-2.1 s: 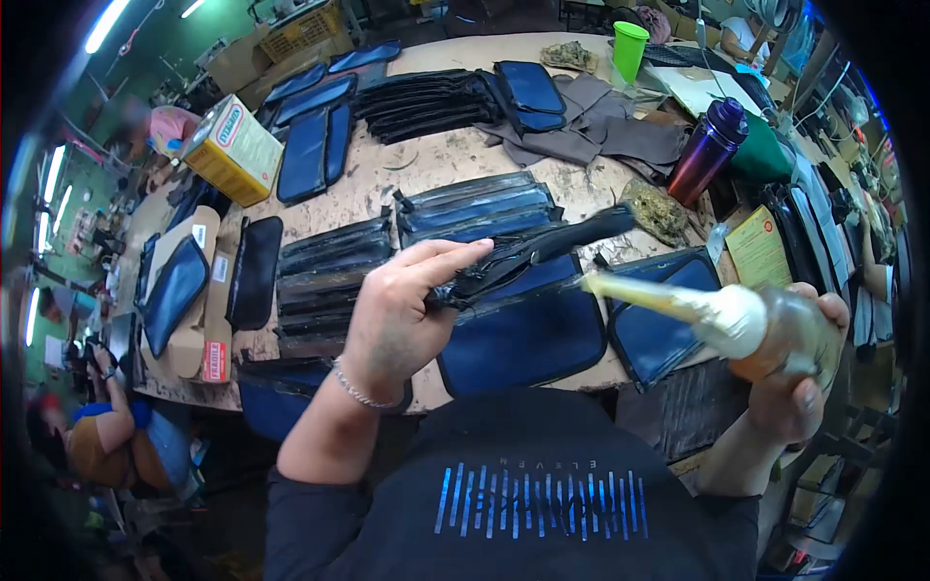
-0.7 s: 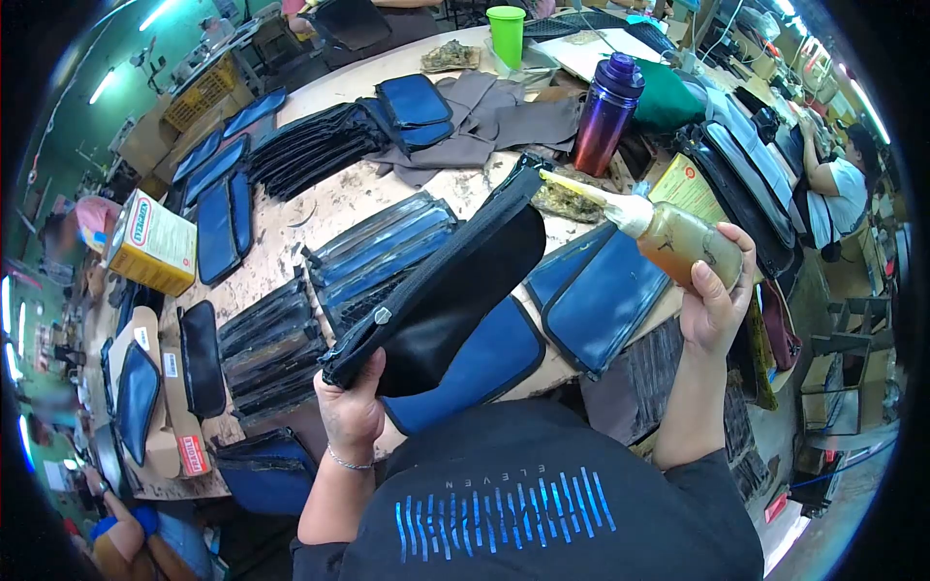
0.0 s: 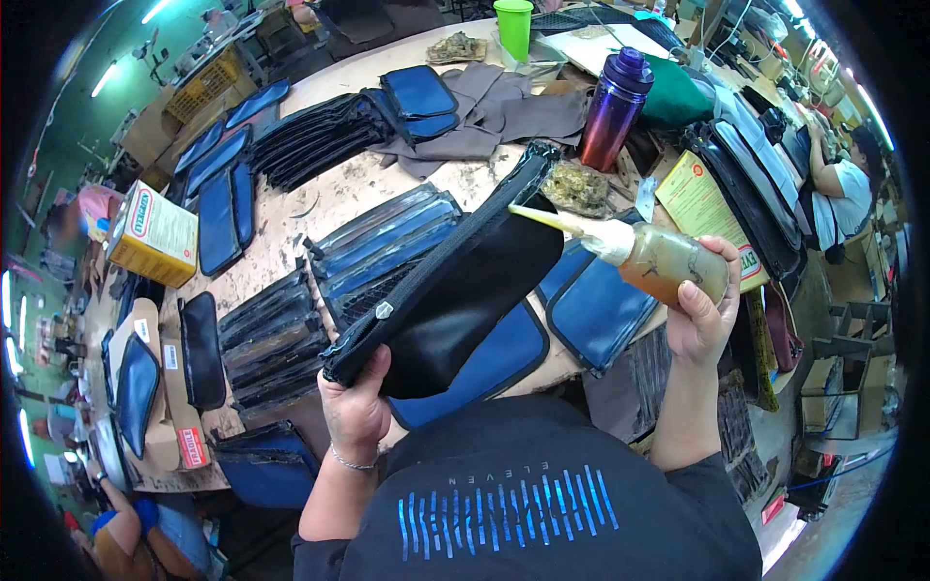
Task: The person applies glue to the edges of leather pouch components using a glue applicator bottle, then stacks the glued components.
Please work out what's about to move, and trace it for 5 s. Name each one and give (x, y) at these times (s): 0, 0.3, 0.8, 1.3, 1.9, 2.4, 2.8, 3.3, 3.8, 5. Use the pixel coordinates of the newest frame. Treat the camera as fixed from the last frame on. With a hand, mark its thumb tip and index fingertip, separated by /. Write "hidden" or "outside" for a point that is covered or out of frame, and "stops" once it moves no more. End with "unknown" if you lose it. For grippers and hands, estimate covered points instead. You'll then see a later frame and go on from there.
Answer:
glue applicator bottle: (654, 257) (635, 277) (651, 249) (621, 279) (583, 315) (552, 346) (543, 354) (621, 273) (564, 189) hidden
black leather zipper pouch: (458, 283) (472, 289) (480, 286) (478, 287) (486, 286) (490, 282) (474, 278) (426, 274) (328, 280) (528, 260)
left hand: (385, 352)/(373, 329) (400, 342)/(388, 315) (406, 342)/(395, 312) (406, 345)/(395, 315) (419, 348)/(412, 317) (427, 344)/(423, 324) (427, 339)/(426, 326) (365, 344)/(359, 329) (280, 373)/(275, 342) (460, 384)/(448, 334)
right hand: (686, 289)/(710, 237) (674, 306)/(692, 249) (684, 277)/(703, 234) (656, 305)/(679, 252) (614, 340)/(638, 281) (583, 370)/(603, 304) (575, 382)/(596, 312) (689, 296)/(666, 247) (565, 199)/(591, 183) (547, 318)/(534, 290)

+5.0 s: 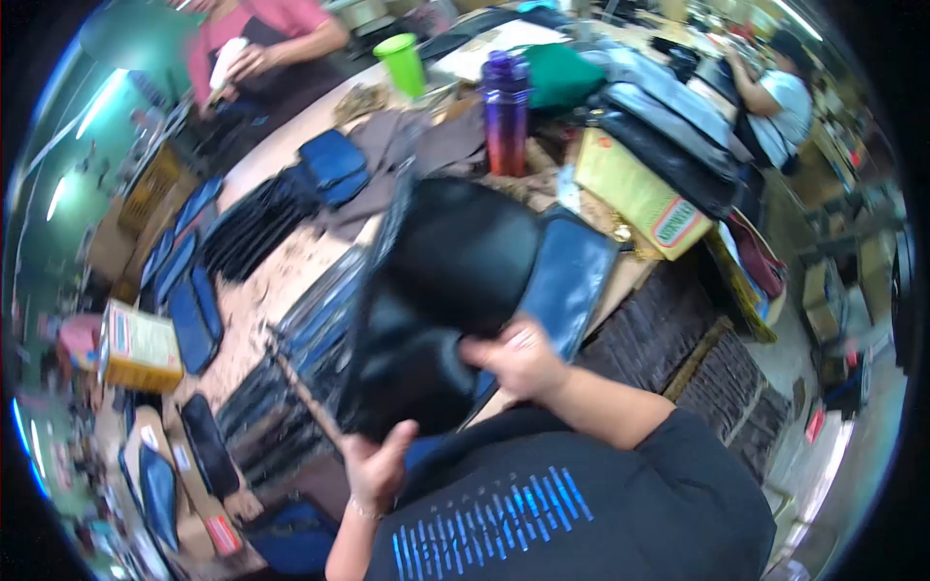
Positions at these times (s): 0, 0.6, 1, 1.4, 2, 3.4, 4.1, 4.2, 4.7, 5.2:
black leather zipper pouch: (436, 298) (717, 190) (719, 196) (713, 208) (771, 164) (667, 110) (675, 117) (678, 119) (659, 114) (649, 102)
left hand: (408, 424)/(388, 383) (360, 431)/(363, 444) (351, 424)/(360, 427) (358, 431)/(359, 436) (384, 434)/(376, 429) (420, 453)/(419, 426) (429, 455)/(431, 425) (429, 454)/(431, 424) (419, 452)/(414, 422) (412, 442)/(412, 411)
right hand: (465, 346)/(448, 323) (728, 218)/(733, 182) (740, 222)/(748, 192) (734, 239)/(739, 207) (794, 183)/(802, 158) (678, 109)/(678, 110) (688, 116)/(678, 121) (693, 119)/(676, 123) (672, 118)/(676, 102) (679, 112)/(669, 107)

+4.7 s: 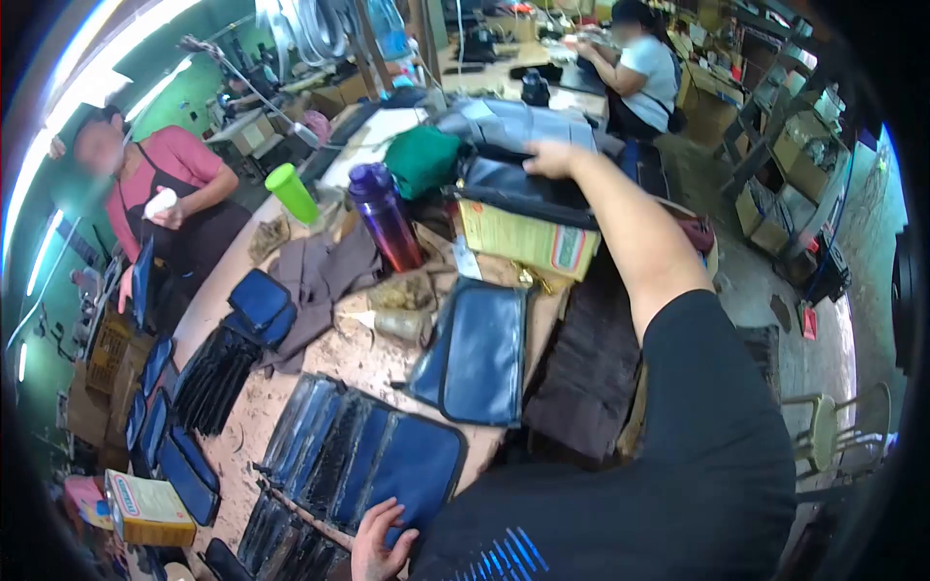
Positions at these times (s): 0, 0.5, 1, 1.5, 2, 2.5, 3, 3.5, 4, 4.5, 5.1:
black leather zipper pouch: (516, 157) (504, 150) (514, 144) (526, 134) (529, 99) (530, 154) (529, 154) (524, 157) (532, 160) (546, 163) (546, 163)
left hand: (413, 532)/(398, 509) (403, 526)/(391, 501) (407, 527)/(395, 503) (408, 531)/(395, 506) (410, 527)/(398, 503) (414, 528)/(401, 502) (421, 530)/(407, 502) (421, 535)/(404, 507) (416, 548)/(401, 522) (421, 541)/(407, 513) (486, 380)/(486, 359)
right hand: (528, 155)/(528, 136) (533, 146)/(523, 144) (532, 135)/(523, 132) (545, 123)/(541, 125) (564, 90)/(563, 91) (555, 179)/(539, 173) (542, 178)/(538, 163) (552, 165)/(551, 163) (553, 181)/(555, 182) (613, 132)/(618, 133) (647, 184)/(647, 189)

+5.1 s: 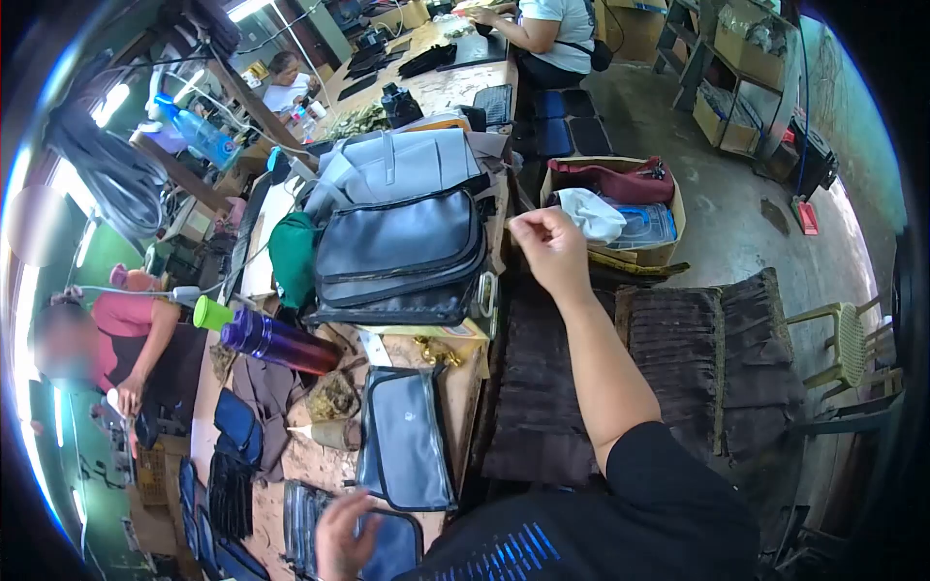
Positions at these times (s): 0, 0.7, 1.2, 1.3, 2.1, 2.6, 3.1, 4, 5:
black leather zipper pouch: (395, 235) (396, 236) (299, 228) (294, 225) (263, 335) (425, 67) (510, 132) (485, 178) (372, 256)
left hand: (376, 513)/(368, 500) (312, 259)/(307, 256) (262, 290)/(257, 273) (252, 305)/(248, 289) (227, 453)/(223, 422) (329, 522)/(331, 514) (316, 273)/(311, 275) (283, 240)/(279, 239) outside
right hand: (516, 221)/(522, 224) (474, 224)/(483, 224) (373, 277)/(389, 231) (368, 280)/(384, 249) (306, 389)/(299, 319) (415, 46)/(401, 40) (505, 128)/(487, 107) (481, 170)/(461, 144) (343, 230)/(369, 240)

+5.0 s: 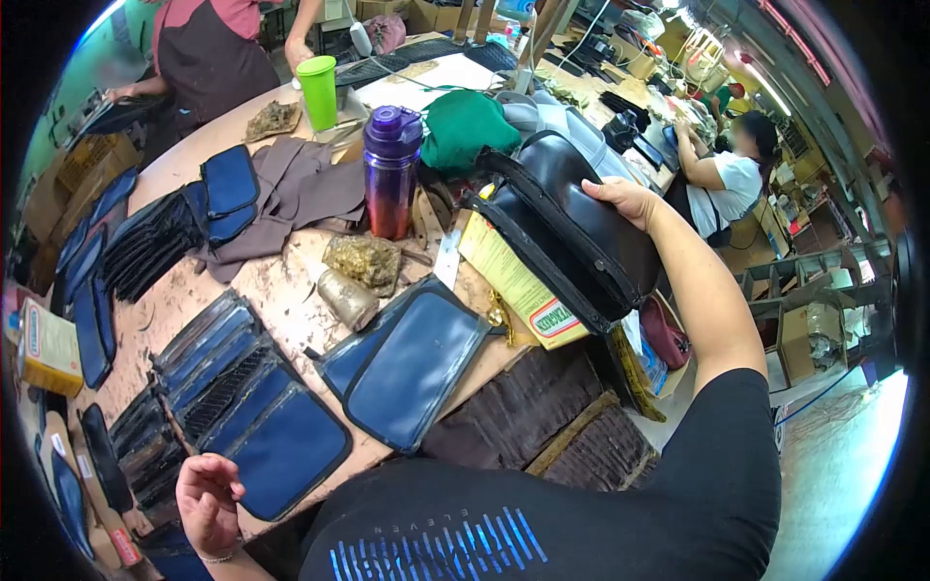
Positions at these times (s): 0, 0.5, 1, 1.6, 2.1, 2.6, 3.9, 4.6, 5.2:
left hand: (208, 498)/(211, 459) (197, 504)/(201, 470) (185, 494)/(207, 460) (148, 487)/(220, 475) (126, 512)/(187, 501) (160, 523)/(193, 476) (161, 400)/(196, 354) (205, 418)/(231, 362) (190, 453)/(207, 463)
right hand: (583, 182)/(576, 205) (574, 183)/(577, 204) (635, 181)/(660, 171) (402, 475)/(433, 442) (162, 522)/(150, 475) outside/(137, 531) (185, 459)/(180, 369) (227, 344)/(241, 324) (377, 324)/(399, 307)

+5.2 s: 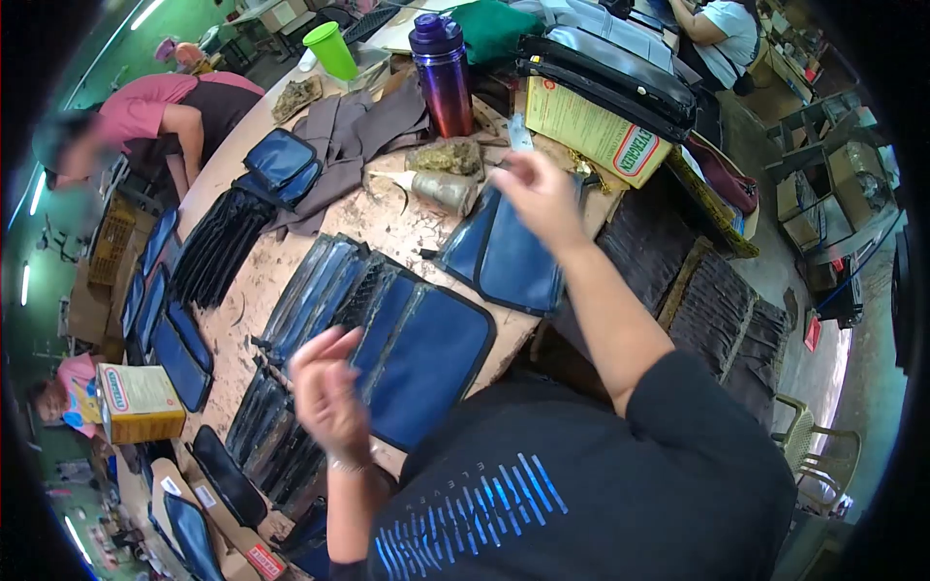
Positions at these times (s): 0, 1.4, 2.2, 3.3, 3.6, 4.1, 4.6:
blue leather pouch panel: (523, 259) (343, 379) (391, 363) (323, 287) (324, 276) (348, 290) (353, 289)
left hand: (332, 361)/(354, 372) (312, 411)/(308, 383) (325, 421)/(328, 404) (276, 326)/(261, 316) (275, 321)/(260, 301) (267, 315)/(254, 291) (279, 307)/(259, 283)
right hand: (494, 174)/(505, 160) (355, 369)/(311, 313) (389, 284)/(377, 281) (300, 325)/(242, 261) (287, 344)/(256, 249) (293, 321)/(275, 241) (310, 317)/(283, 241)

